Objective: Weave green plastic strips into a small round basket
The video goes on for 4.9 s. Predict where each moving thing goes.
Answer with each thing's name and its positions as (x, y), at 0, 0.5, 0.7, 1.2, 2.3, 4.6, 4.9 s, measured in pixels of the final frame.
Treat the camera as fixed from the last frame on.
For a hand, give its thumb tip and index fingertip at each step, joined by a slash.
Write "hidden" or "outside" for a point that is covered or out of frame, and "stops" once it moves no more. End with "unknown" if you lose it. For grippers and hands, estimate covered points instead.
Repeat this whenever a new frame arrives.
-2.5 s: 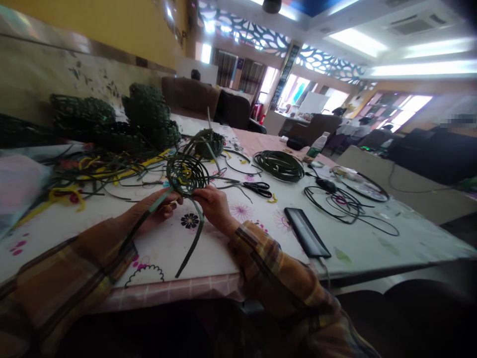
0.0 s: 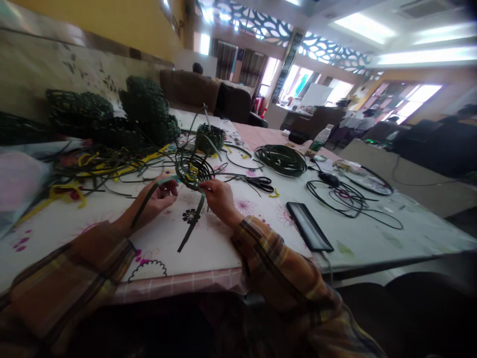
partly woven green basket with yellow center and loose spokes: (194, 170) (194, 171) (194, 170) (193, 171) (191, 172) (187, 179) (186, 179)
left hand: (178, 196)/(177, 188) (174, 194)/(178, 187) (177, 194)/(179, 185) (173, 190)/(177, 185) (172, 184)/(169, 183) (176, 197)/(176, 198) (179, 200)/(175, 202)
right hand: (201, 188)/(196, 188) (199, 188)/(196, 187) (201, 188)/(196, 186) (199, 189)/(195, 187) (198, 188)/(194, 188) (195, 197)/(193, 199) (196, 197)/(193, 198)

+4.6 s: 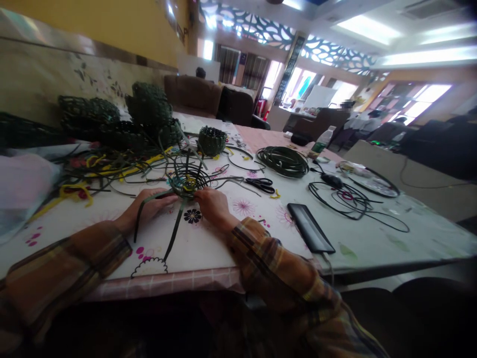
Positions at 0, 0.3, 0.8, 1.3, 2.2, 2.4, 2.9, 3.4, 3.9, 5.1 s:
partly woven green basket with yellow center and loose spokes: (189, 180) (188, 180) (188, 181) (192, 181) (196, 180) (197, 179) (201, 177) (192, 179) (184, 187) (183, 187)
left hand: (178, 197)/(178, 198) (181, 200)/(177, 202) (177, 197)/(174, 200) (179, 201)/(170, 205) (171, 199)/(172, 194) (184, 198)/(184, 197) (165, 199)/(168, 203) (143, 176)/(145, 163) (178, 191)/(179, 174) unknown
right hand: (197, 198)/(194, 199) (198, 198)/(195, 199) (195, 202)/(193, 204) (200, 204)/(199, 209) (202, 202)/(199, 207) (202, 201)/(197, 204) (206, 199)/(202, 201) (201, 201)/(198, 205) stops

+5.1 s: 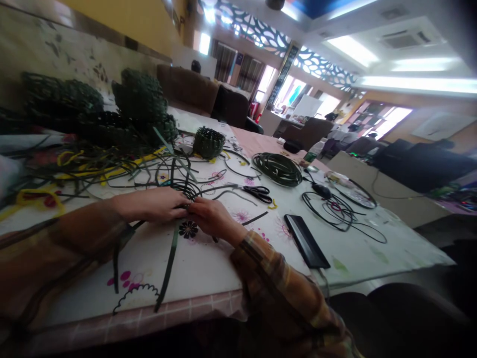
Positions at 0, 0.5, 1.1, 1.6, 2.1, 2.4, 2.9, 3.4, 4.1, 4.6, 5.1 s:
right hand: (188, 215)/(191, 217) (205, 205)/(206, 207) (207, 217)/(212, 224) (202, 219)/(205, 227) (193, 217)/(200, 224) (190, 213)/(197, 224) (191, 213)/(197, 224) (193, 215)/(198, 224) (184, 209)/(184, 214) (190, 209)/(187, 214) (193, 214)/(189, 220)

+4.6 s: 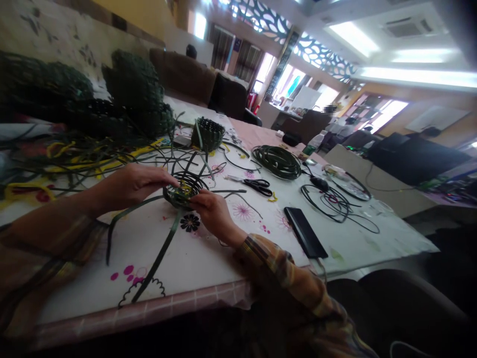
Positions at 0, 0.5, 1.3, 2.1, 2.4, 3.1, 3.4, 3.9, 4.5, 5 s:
partly woven green basket with yellow center and loose spokes: (186, 190) (188, 191) (187, 192) (186, 195) (184, 189) (179, 191) (178, 193) (176, 188) (170, 199) (172, 197)
left hand: (168, 186)/(177, 187) (180, 203)/(179, 204) (175, 216)/(183, 213) (166, 218)/(190, 218) (170, 210)/(182, 212) (163, 182)/(162, 186) unknown
right hand: (191, 203)/(188, 208) (194, 208)/(190, 213) (190, 221)/(189, 224) (191, 226)/(193, 228) (193, 215)/(194, 216) (178, 213)/(194, 164) (177, 212)/(192, 168) (189, 196)/(199, 164) (173, 198)/(171, 193) (181, 192)/(177, 193)

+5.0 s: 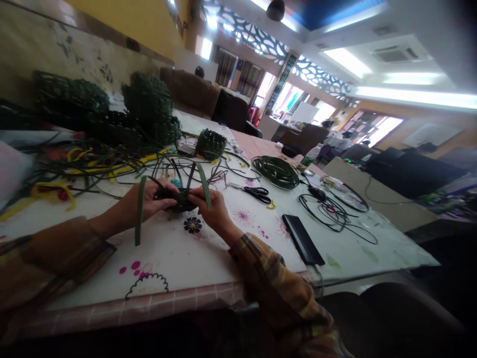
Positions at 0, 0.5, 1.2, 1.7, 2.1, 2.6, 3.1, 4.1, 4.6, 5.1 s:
left hand: (177, 202)/(178, 196) (177, 205)/(178, 202) (177, 204)/(179, 197) (175, 198)/(178, 191) (174, 199)/(177, 194) (175, 200)/(180, 194) (178, 205)/(179, 200) (178, 204)/(181, 205) stops
right hand: (187, 195)/(184, 196) (190, 201)/(181, 203) (189, 200)/(181, 204) (184, 200)/(179, 200) (183, 199)/(180, 201) (187, 196)/(184, 198) (188, 203)/(190, 206) (188, 205)/(184, 209) stops

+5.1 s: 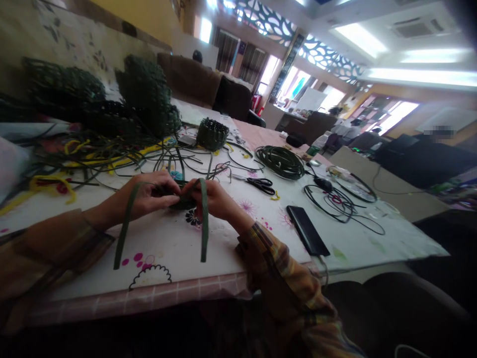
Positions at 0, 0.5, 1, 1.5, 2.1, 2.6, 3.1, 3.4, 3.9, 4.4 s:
partly woven green basket with yellow center and loose spokes: (184, 195) (182, 196) (187, 194) (185, 189) (182, 185) (184, 187) (178, 189) stops
left hand: (177, 198)/(178, 197) (179, 197)/(176, 200) (178, 200)/(179, 201) (172, 208)/(177, 208) (170, 205)/(178, 203) (156, 205)/(175, 200) (158, 190)/(165, 171) (161, 194)/(166, 180) (160, 185)/(161, 163) (169, 186)/(174, 172)
right hand: (188, 195)/(183, 197) (193, 196)/(190, 201) (205, 178)/(201, 182) (214, 196)/(211, 198) (220, 173)/(216, 175) (213, 190)/(206, 182) (195, 195)/(193, 181) (192, 199)/(189, 186) (192, 202)/(193, 175) (190, 200)/(189, 178)

